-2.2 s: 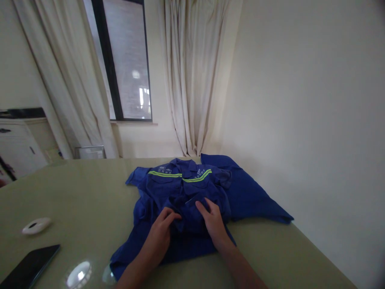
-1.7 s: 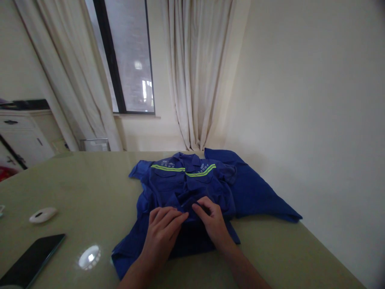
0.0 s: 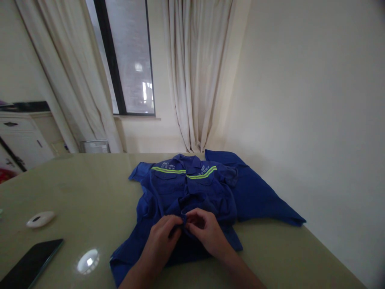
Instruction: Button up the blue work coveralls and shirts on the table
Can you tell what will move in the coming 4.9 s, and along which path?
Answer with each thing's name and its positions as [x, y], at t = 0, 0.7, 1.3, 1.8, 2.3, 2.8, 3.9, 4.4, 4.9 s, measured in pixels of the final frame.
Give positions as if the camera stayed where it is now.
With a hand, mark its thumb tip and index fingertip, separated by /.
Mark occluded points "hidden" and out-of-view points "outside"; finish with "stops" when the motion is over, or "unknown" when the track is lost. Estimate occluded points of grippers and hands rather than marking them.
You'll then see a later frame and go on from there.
left hand: [176, 227]/[182, 224] [181, 215]/[182, 216] [185, 221]/[183, 220] [185, 219]/[185, 216] [185, 219]/[185, 218] [184, 217]/[184, 220] [182, 216]/[179, 217] [184, 218]/[180, 219] unknown
right hand: [184, 225]/[184, 218] [185, 223]/[183, 210] [187, 218]/[188, 219] [184, 223]/[184, 215] [184, 225]/[183, 217] [183, 224]/[185, 219] [186, 226]/[185, 226] [186, 224]/[185, 228] [185, 229]/[183, 234]

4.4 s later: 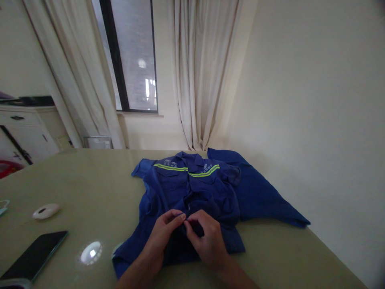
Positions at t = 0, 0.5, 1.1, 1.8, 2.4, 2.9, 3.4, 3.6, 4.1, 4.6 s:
right hand: [189, 222]/[188, 226] [187, 227]/[185, 231] [188, 230]/[181, 229] [181, 221]/[186, 231] [183, 224]/[185, 232] [187, 222]/[189, 218] [200, 218]/[198, 219] [201, 215]/[199, 212] [195, 214]/[194, 217] [196, 225]/[191, 226]

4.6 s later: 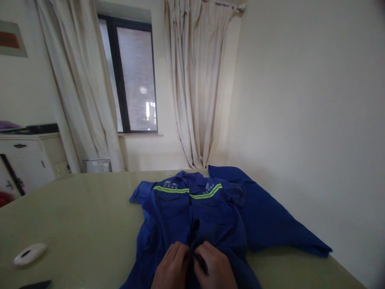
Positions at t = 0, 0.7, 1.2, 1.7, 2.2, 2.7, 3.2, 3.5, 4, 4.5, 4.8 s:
blue work shirt with yellow reflective stripes: [191, 233] [190, 233] [190, 231] [191, 232] [190, 234] [190, 233] [190, 236] [190, 235] [189, 241] [194, 246] [191, 257]
right hand: [201, 260]/[195, 263] [201, 262]/[196, 261] [198, 259]/[195, 261] [202, 264]/[194, 263] [196, 250]/[195, 270] [198, 253]/[194, 261] [194, 247]/[195, 253] [194, 243]/[195, 256] [240, 287]/[231, 253] [295, 285]/[282, 265] outside

